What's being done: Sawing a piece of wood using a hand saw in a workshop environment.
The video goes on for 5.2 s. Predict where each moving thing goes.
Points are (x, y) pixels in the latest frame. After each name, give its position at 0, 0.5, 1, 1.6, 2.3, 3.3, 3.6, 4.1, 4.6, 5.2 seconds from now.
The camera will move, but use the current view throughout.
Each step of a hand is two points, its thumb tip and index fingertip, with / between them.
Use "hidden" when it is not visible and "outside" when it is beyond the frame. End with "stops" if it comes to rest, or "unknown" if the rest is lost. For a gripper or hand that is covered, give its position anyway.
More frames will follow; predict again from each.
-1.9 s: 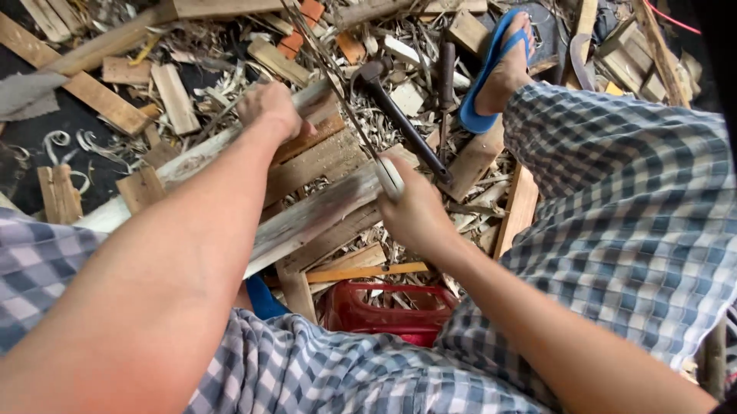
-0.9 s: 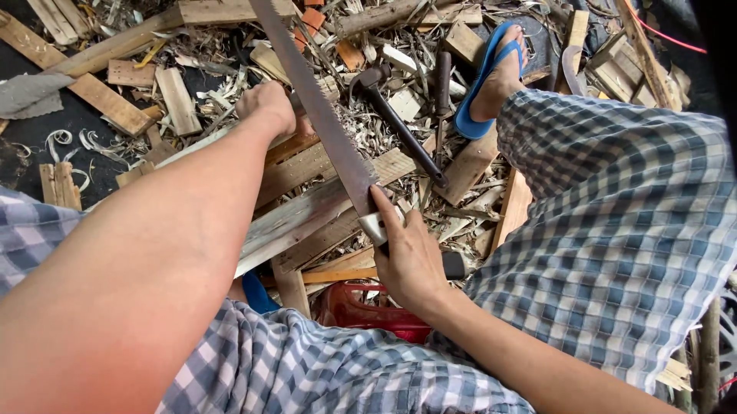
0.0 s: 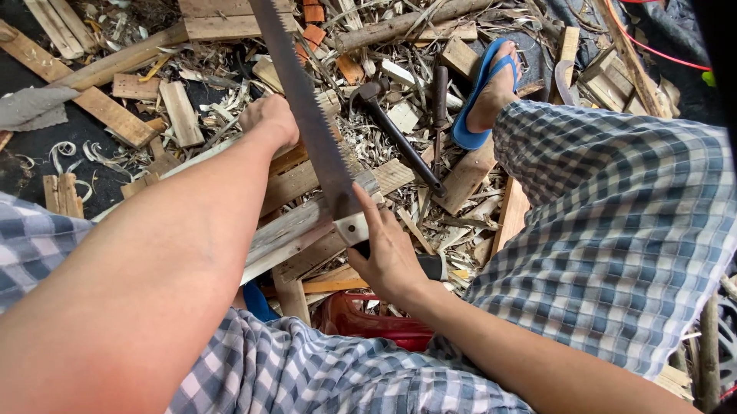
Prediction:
hand saw with black handle: (329, 167) (338, 173) (338, 170) (338, 170) (338, 170) (338, 170) (338, 170) (338, 166) (351, 169) (366, 149)
left hand: (288, 133)/(275, 120) (286, 130)/(273, 122) (276, 114)/(278, 117) (279, 127)/(270, 121) (284, 126)/(274, 120) (281, 128)/(279, 124) (290, 125)/(274, 120) (276, 111)/(278, 118) (283, 127)/(274, 122) (312, 114)/(277, 127)
right hand: (355, 253)/(358, 182) (359, 248)/(371, 177) (444, 70)/(437, 64) (467, 82)/(460, 80) (490, 128)/(483, 127) (491, 92)/(487, 100) (344, 226)/(366, 171) (375, 247)/(369, 178) (372, 236)/(372, 186) (379, 204)/(373, 149)

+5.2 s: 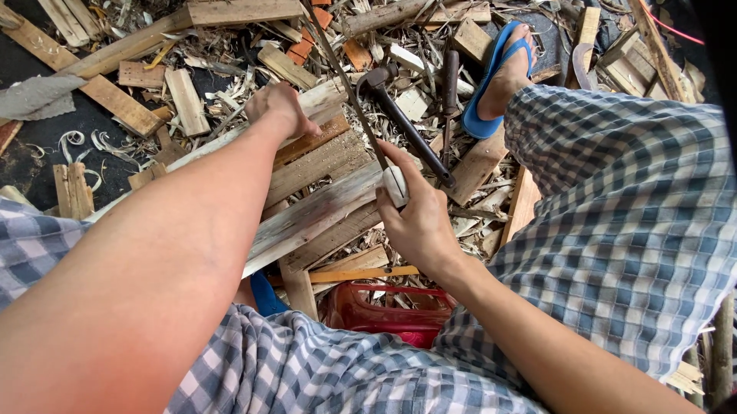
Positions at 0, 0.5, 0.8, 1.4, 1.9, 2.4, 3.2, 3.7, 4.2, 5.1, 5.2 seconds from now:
hand saw with black handle: (373, 140) (382, 140) (381, 145) (381, 161) (366, 138) (369, 143) (362, 126) (357, 122) (354, 116) (356, 112) (365, 126)
left hand: (319, 104)/(283, 118) (302, 115)/(285, 100) (303, 110)/(282, 104) (313, 126)/(288, 113) (303, 112)/(290, 115) (312, 128)/(288, 119) (312, 128)/(292, 117) (305, 132)/(289, 116) (298, 122)/(284, 108) (323, 136)/(282, 110) (319, 134)/(286, 111)
right hand: (386, 198)/(380, 141) (397, 199)/(392, 129) (404, 207)/(395, 139) (403, 227)/(396, 164) (385, 196)/(373, 136) (390, 195)/(372, 135) (379, 175)/(363, 118) (369, 178)/(355, 126) (362, 162)/(348, 117) (373, 157)/(362, 114) (380, 178)/(370, 131)

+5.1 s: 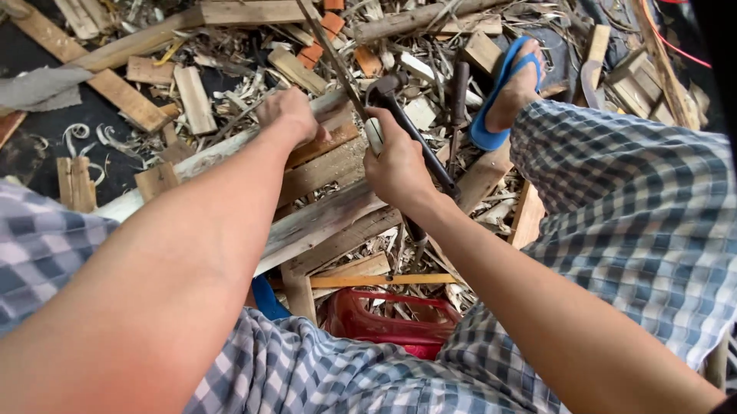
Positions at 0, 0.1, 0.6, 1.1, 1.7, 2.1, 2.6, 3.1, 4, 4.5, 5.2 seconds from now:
hand saw with black handle: (362, 113) (369, 128) (367, 132) (362, 132) (386, 166) (366, 129) (364, 135) (362, 128) (359, 118) (361, 123) (379, 161)
long pale debarked wooden pole: (213, 154) (211, 151) (207, 155) (203, 155) (204, 149) (212, 157) (203, 161) (204, 160) (205, 152) (209, 158) (195, 160)
left hand: (328, 136)/(287, 109) (324, 134)/(291, 110) (317, 131)/(291, 113) (320, 135)/(287, 115) (323, 128)/(292, 113) (310, 125)/(294, 116) (309, 135)/(293, 118) (318, 131)/(294, 122) (313, 136)/(290, 110) (307, 126)/(294, 113) (299, 133)/(278, 115)
right hand: (379, 160)/(369, 116) (387, 181)/(377, 134) (384, 182)/(375, 134) (383, 183)/(373, 136) (402, 225)/(394, 172) (383, 182)/(372, 131) (383, 193)/(374, 136) (381, 184)/(374, 137) (367, 175)/(362, 129) (367, 176)/(364, 132) (398, 223)/(389, 170)

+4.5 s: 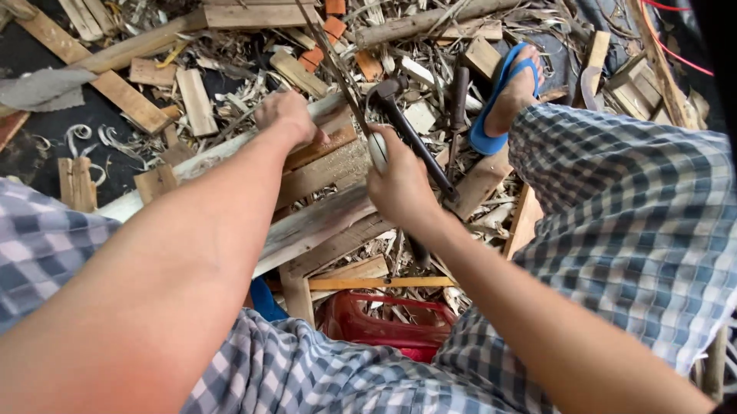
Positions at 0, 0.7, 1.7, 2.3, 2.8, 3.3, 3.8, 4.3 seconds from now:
hand saw with black handle: (363, 122) (381, 160) (384, 149) (372, 125) (359, 125) stops
left hand: (309, 126)/(296, 113) (302, 132)/(280, 115) (309, 131)/(287, 114) (316, 126)/(302, 121) (307, 119)/(291, 114) (301, 104)/(288, 113) (294, 98)/(291, 109) (292, 99)/(294, 110)
right hand: (368, 175)/(366, 132) (399, 223)/(390, 170) (397, 203)/(394, 169) (384, 174)/(375, 140) (368, 180)/(365, 129) (367, 177)/(365, 131) (367, 177)/(365, 137) (368, 175)/(365, 141)

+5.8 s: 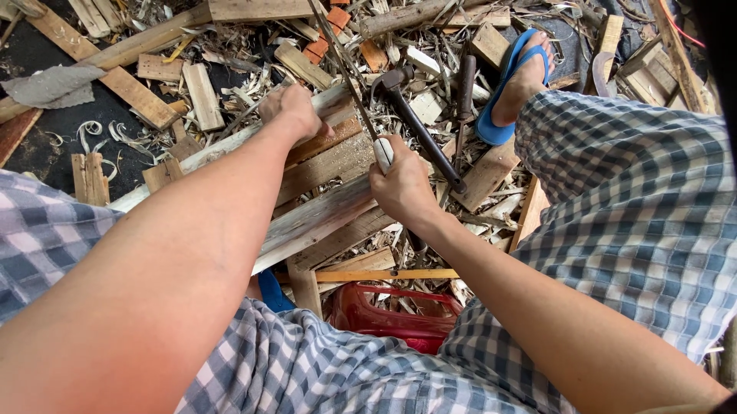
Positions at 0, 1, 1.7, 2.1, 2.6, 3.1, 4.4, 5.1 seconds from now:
hand saw with black handle: (368, 124) (369, 126) (369, 128) (372, 131) (373, 123) (377, 123) (397, 177) (374, 127)
long pale debarked wooden pole: (217, 151) (218, 145) (326, 97) (333, 94) (335, 94) (335, 93) (219, 153) (220, 152)
left hand: (301, 109)/(303, 110) (326, 131)/(312, 101) (332, 130)/(294, 110) (306, 118)/(296, 122) (318, 108)/(307, 113) (319, 119)/(309, 110) (323, 135)/(304, 120) (316, 132)/(302, 116)
right hand: (373, 176)/(373, 145) (371, 177)/(373, 174) (376, 176)/(376, 178) (375, 181)/(377, 176) (379, 172)/(379, 123) (383, 173)/(386, 137) (411, 232)/(410, 186) (388, 183)/(386, 140)

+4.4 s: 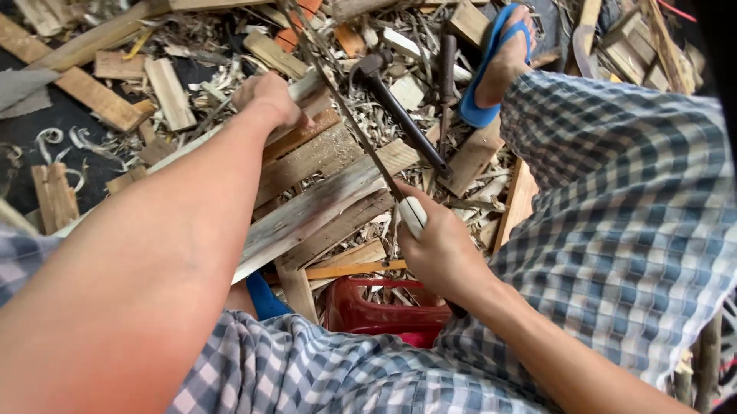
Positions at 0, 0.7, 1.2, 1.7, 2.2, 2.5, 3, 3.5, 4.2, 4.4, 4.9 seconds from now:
hand saw with black handle: (381, 168) (354, 116) (351, 108) (350, 109) (347, 101) (376, 151) (370, 144) (377, 144) (357, 115) (385, 168) (379, 159)
left hand: (302, 124)/(281, 109) (294, 121)/(278, 105) (308, 126)/(283, 108) (317, 125)/(291, 113) (312, 123)/(289, 112) (302, 123)/(277, 105) (296, 124)/(280, 107) (303, 124)/(285, 106) (316, 129)/(290, 110) (312, 124)/(283, 105) (304, 124)/(279, 106)
right hand: (397, 225)/(395, 177) (372, 175)/(368, 129) (368, 166)/(367, 120) (367, 161)/(364, 124) (362, 158)/(355, 134) (395, 210)/(386, 180) (389, 201)/(381, 162) (386, 195)/(381, 179) (368, 166)/(364, 166) (397, 231)/(394, 189) (388, 220)/(391, 177)

